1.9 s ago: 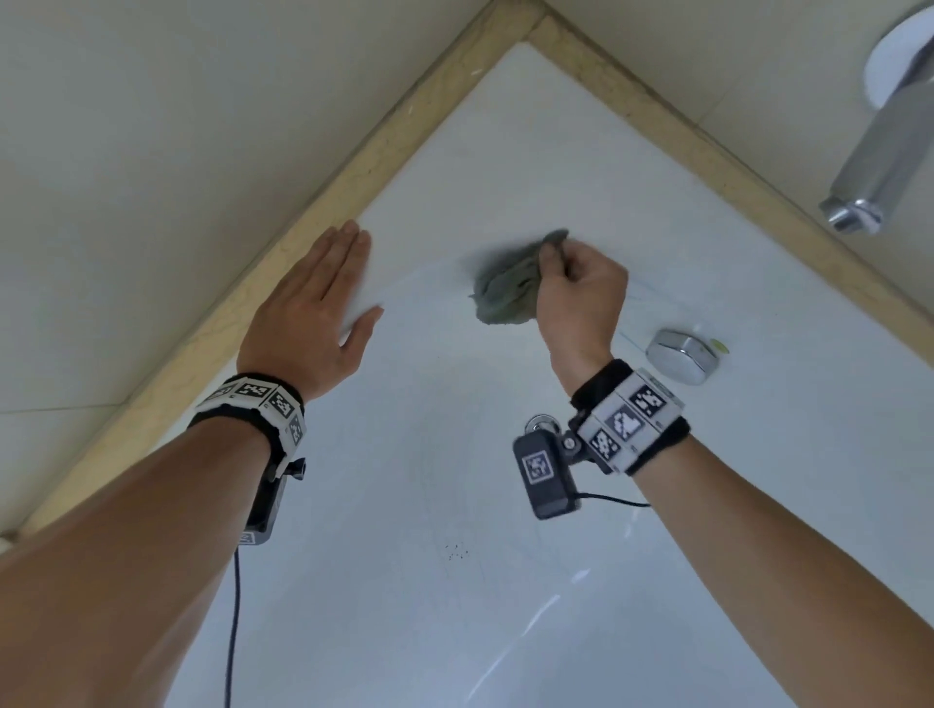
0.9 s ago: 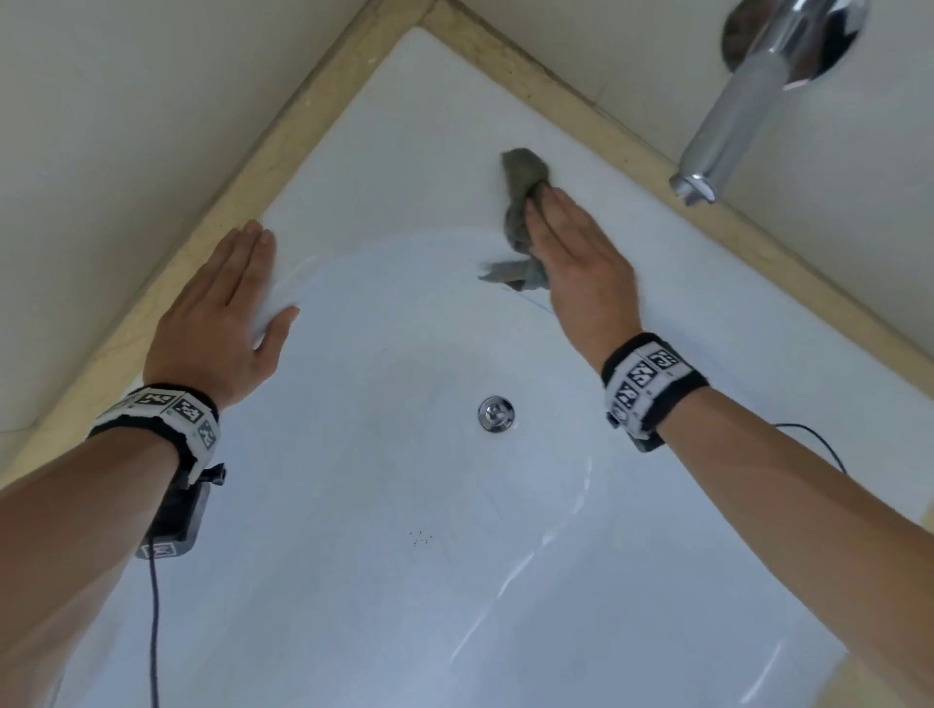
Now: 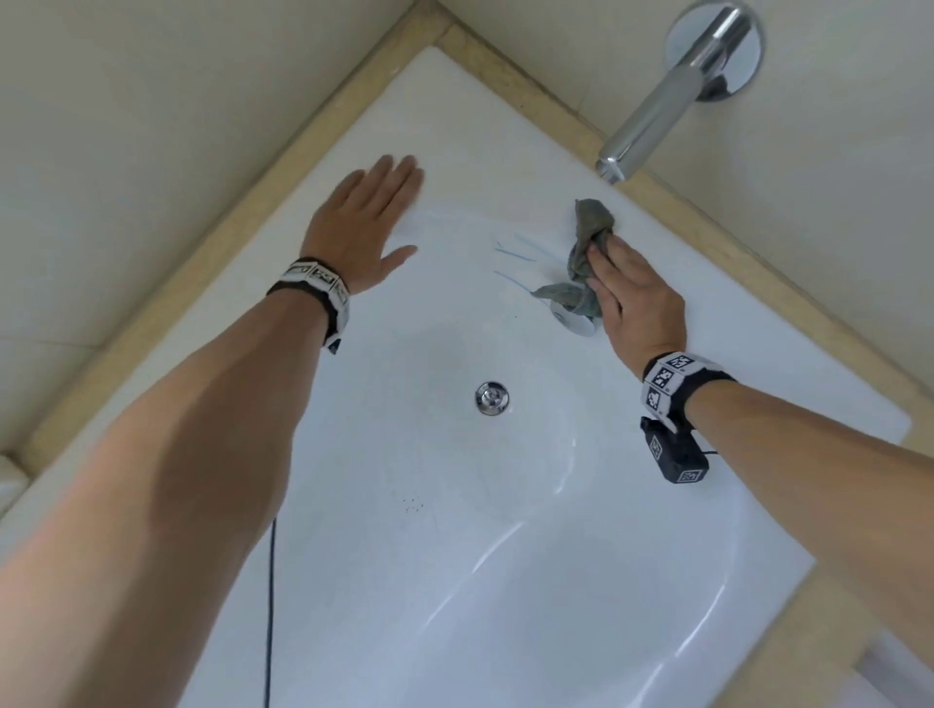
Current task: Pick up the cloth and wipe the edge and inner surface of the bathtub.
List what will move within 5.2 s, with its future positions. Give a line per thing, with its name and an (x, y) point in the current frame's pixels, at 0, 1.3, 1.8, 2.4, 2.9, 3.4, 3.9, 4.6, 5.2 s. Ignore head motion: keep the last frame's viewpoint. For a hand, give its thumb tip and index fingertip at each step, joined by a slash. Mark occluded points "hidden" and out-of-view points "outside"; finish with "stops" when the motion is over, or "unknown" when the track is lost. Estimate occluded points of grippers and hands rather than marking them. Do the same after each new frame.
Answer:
gray-green cloth: (585, 258) (618, 343) (595, 310) (559, 290) (565, 290) (466, 261) (459, 274) (479, 266) (484, 253)
right hand: (600, 279)/(595, 248) (623, 328)/(623, 337) (593, 310)/(598, 313) (569, 289)/(570, 285) (581, 276)/(584, 288) (490, 266)/(486, 256) (494, 281)/(487, 285) (501, 262)/(492, 259) (510, 246)/(501, 252)

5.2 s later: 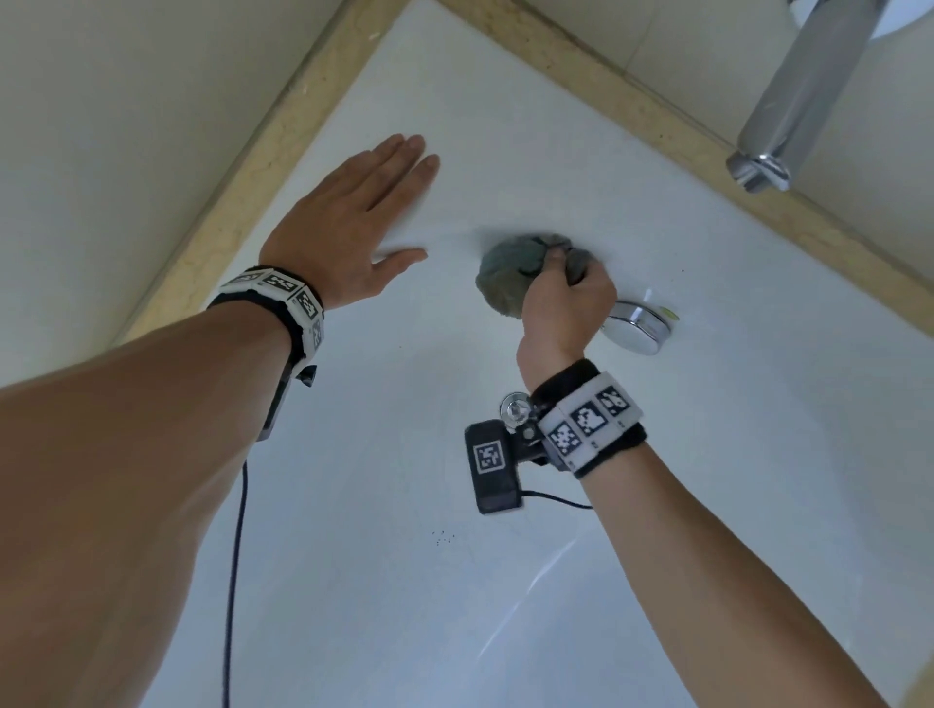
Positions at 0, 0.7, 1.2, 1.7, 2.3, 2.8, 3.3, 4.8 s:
gray-green cloth: (520, 269) (515, 290) (531, 290) (530, 298) (571, 335) (569, 336) (553, 283) (449, 413)
right hand: (552, 257)/(542, 267) (551, 291)/(535, 283) (563, 286)/(551, 286) (558, 295)/(546, 295) (588, 326)/(590, 319) (587, 325)/(592, 316) (583, 277)/(579, 274) (467, 441)/(437, 423)

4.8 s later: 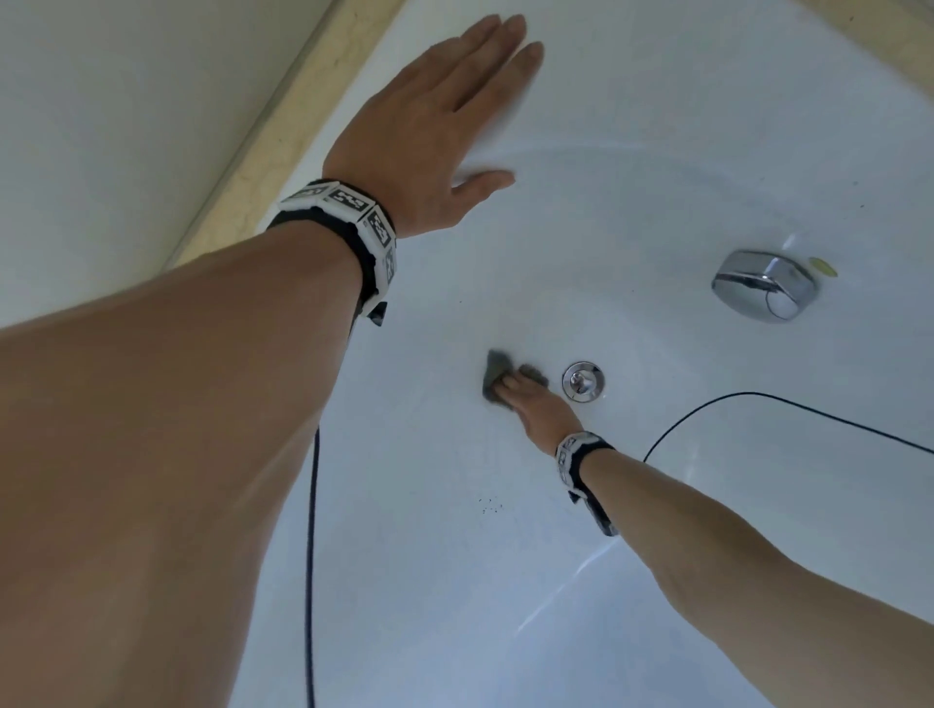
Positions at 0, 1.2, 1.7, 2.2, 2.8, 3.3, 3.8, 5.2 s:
gray-green cloth: (506, 378) (493, 371) (610, 287) (638, 360) outside (747, 103) (589, 3) hidden
left hand: (509, 161)/(517, 42) (509, 164)/(519, 47) (509, 163)/(519, 43) (518, 166)/(529, 44) (515, 161)/(527, 36) (506, 164)/(519, 40) (510, 171)/(520, 46) outside
right hand: (525, 409)/(493, 387) (511, 402)/(487, 406) (656, 306)/(632, 282) (654, 382)/(638, 357) outside (733, 276)/(738, 145) (642, 139)/(586, 60) outside/(901, 707)

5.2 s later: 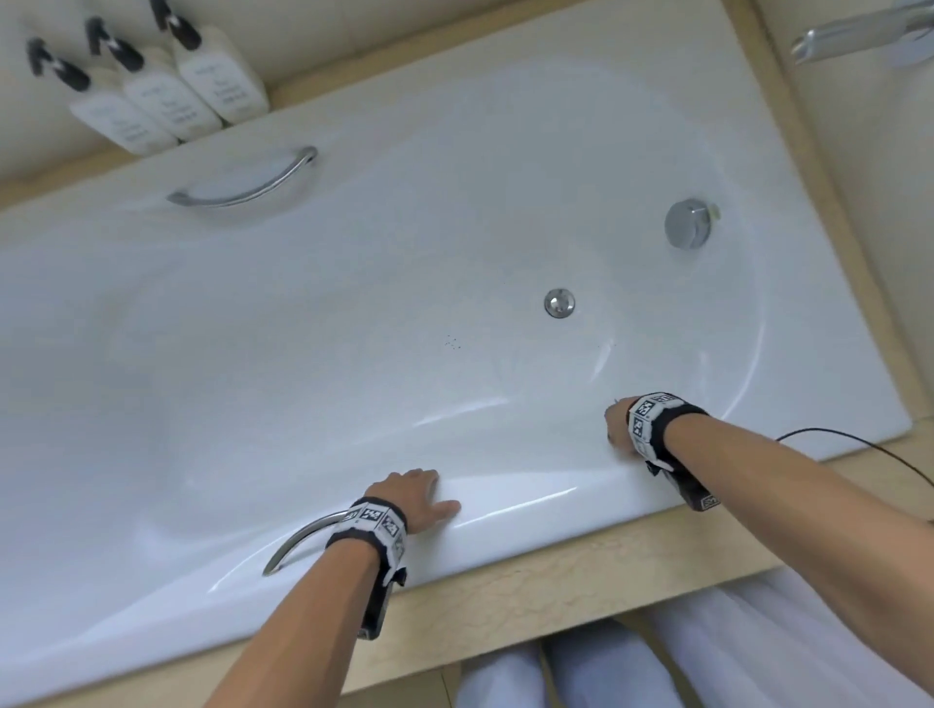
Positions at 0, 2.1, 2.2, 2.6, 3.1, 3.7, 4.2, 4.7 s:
gray-green cloth: hidden hidden (470, 355) (568, 280) (548, 292) (469, 267) (467, 339) (553, 300)

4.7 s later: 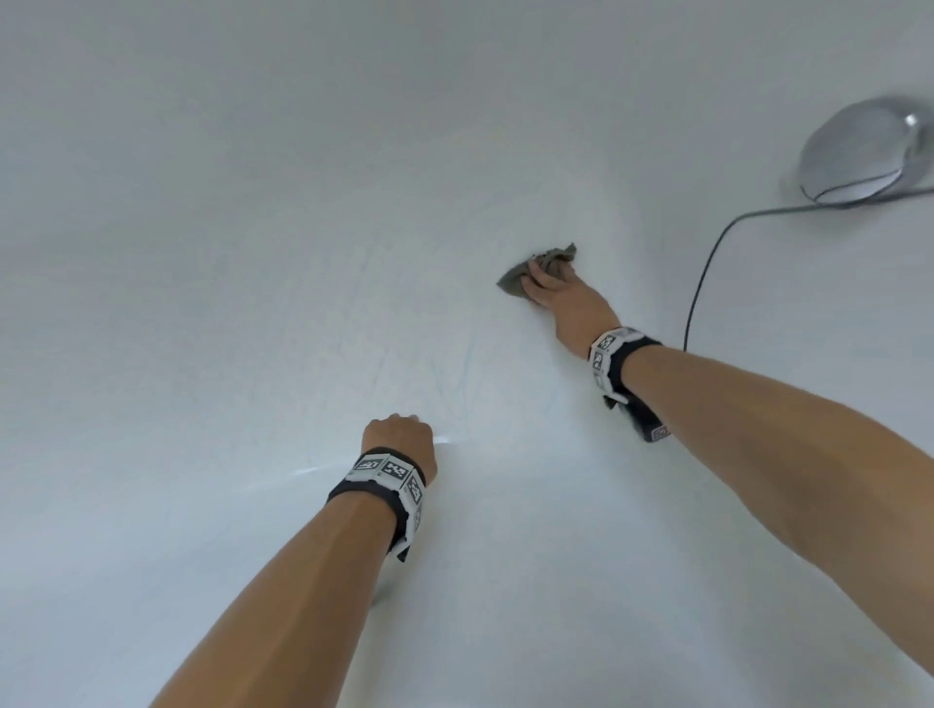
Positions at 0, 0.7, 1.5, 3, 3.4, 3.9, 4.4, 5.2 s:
gray-green cloth: (536, 272) (577, 265) (553, 257) hidden hidden hidden hidden hidden
left hand: (419, 440)/(418, 434) (402, 451)/(401, 445) (393, 456)/(401, 443) unknown
right hand: (568, 312)/(522, 281) (566, 304)/(568, 262) (549, 311)/(545, 259) unknown

